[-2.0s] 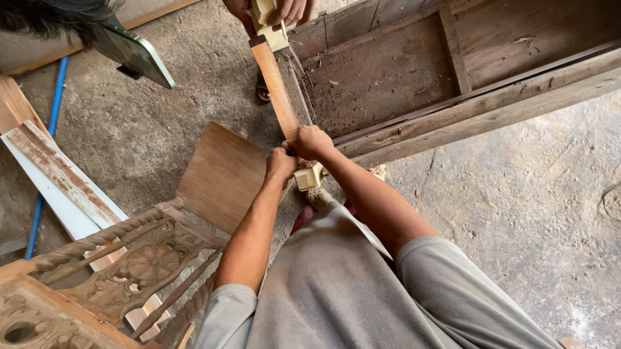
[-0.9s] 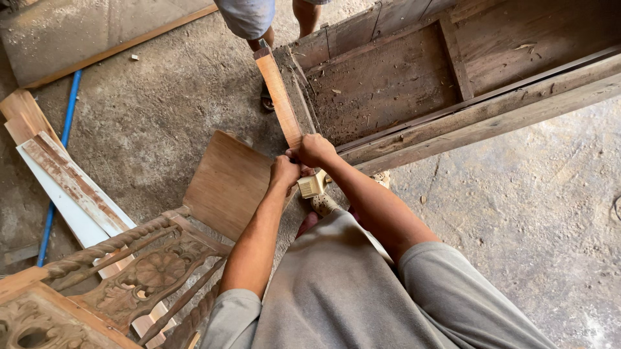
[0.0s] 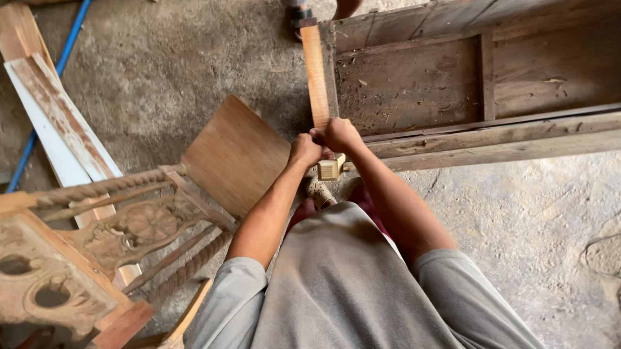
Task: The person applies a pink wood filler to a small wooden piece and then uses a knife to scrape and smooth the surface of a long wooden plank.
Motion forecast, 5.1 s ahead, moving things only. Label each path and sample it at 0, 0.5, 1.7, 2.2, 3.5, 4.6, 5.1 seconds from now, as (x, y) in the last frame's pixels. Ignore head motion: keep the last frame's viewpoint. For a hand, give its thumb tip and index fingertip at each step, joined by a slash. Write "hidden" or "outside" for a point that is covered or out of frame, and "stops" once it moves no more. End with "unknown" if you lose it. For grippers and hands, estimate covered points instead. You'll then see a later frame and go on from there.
left hand: (329, 148)/(321, 149) (330, 143)/(323, 145) (324, 124)/(343, 126) (297, 189)/(300, 197) (302, 318)/(298, 306) (263, 348)/(263, 338) outside
right hand: (311, 131)/(331, 137) (318, 131)/(327, 136) (437, 264)/(440, 258) (441, 251)/(446, 243) (437, 338)/(438, 331) outside outside

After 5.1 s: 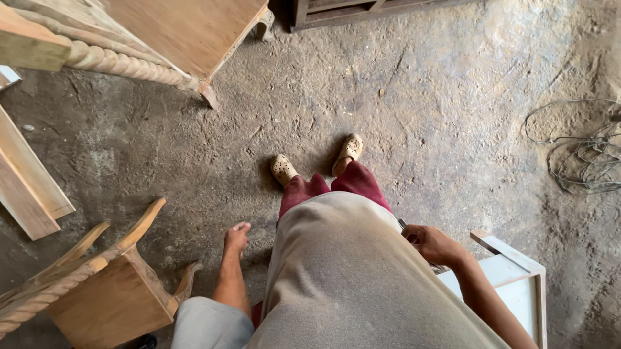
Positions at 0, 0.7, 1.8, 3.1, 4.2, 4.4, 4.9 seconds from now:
left hand: (250, 221)/(247, 219) (274, 191)/(269, 189) (357, 94)/(345, 92) (579, 57)/(559, 52) outside outside outside
right hand: (400, 246)/(400, 242) (425, 235)/(425, 237) (462, 196)/(456, 199) (615, 176)/(602, 176) outside outside outside

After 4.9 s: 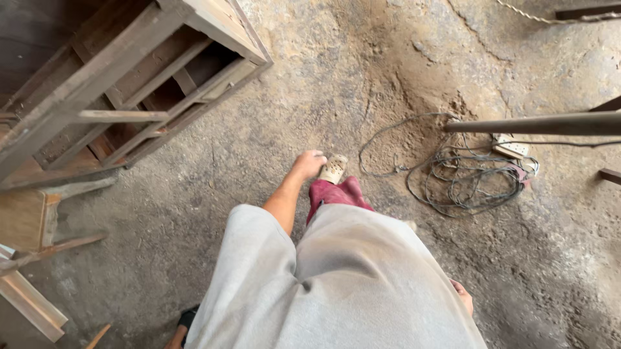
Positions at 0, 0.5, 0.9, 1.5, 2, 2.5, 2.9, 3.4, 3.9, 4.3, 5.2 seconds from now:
left hand: (327, 158)/(323, 151) (377, 228)/(369, 219) (363, 217)/(353, 208) (305, 113)/(301, 112) (309, 125)/(305, 126) (261, 64)/(254, 52) (203, 17)/(193, 3) (203, 18)/(193, 10) (201, 21)/(193, 14) (286, 95)/(284, 86) (323, 202)/(316, 195)
right hand: (440, 275)/(443, 270) (514, 337)/(514, 324) (521, 306)/(524, 291) (439, 220)/(445, 209) (432, 212)/(438, 203) (404, 174)/(414, 173) (397, 167)/(405, 174) (407, 195)/(413, 198) (414, 203)/(418, 207) (426, 201)/(428, 201) (464, 287)/(467, 281)

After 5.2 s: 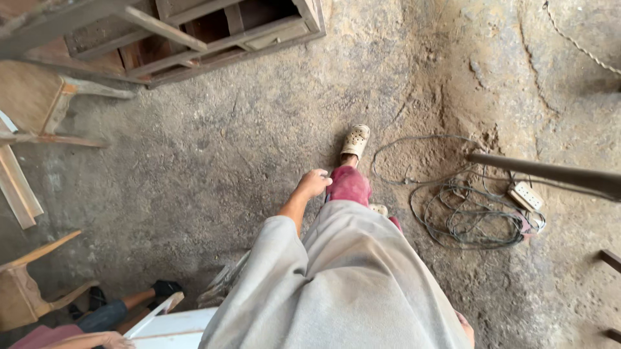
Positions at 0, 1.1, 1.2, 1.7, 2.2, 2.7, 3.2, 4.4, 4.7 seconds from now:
left hand: (332, 178)/(327, 170) (349, 208)/(342, 200) (362, 219)/(354, 213) (453, 270)/(448, 252) (592, 309)/(577, 288) outside outside outside outside
right hand: (441, 302)/(445, 299) (437, 344)/(440, 334) outside outside outside outside outside outside outside

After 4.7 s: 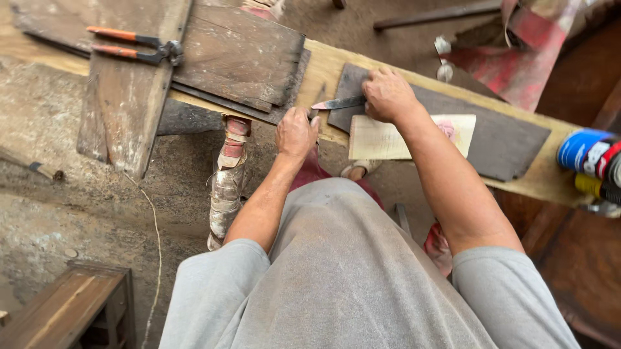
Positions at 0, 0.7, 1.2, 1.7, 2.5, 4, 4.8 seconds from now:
long knife with dark handle: (344, 102) (344, 92) (355, 82) (368, 72) (400, 115) (466, 175) (491, 172)
small pointed metal blade: (316, 103) (305, 102) (305, 102) (311, 99) (321, 104) (334, 103) (334, 103)
small pale wooden board with pink filler: (409, 137) (409, 137) (409, 137) (409, 137) (409, 137) (423, 130) (432, 126)
left hand: (319, 119)/(307, 115) (308, 119)/(298, 119) (308, 118)/(298, 115) (312, 115)/(303, 115) (316, 115)/(308, 111) (374, 169)/(389, 126) (377, 166)/(394, 123)
right hand: (371, 103)/(370, 95) (371, 98)/(367, 88) (377, 100)/(380, 87) (398, 76)/(400, 72) (422, 136)/(420, 123) (463, 196)/(480, 182) (489, 191)/(501, 177)

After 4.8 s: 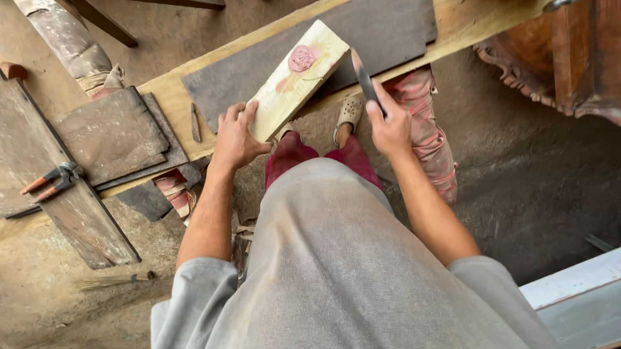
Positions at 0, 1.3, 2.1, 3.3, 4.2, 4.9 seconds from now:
long knife with dark handle: (367, 83) (316, 120) (335, 122) (338, 90) (318, 98) (329, 84)
small pale wooden board with pink filler: (295, 81) (296, 91) stops
right hand: (371, 105)/(376, 83) (324, 130)/(322, 114) (348, 137)/(344, 119) (351, 104)/(345, 85) (338, 118)/(323, 101) (346, 91)/(331, 83)

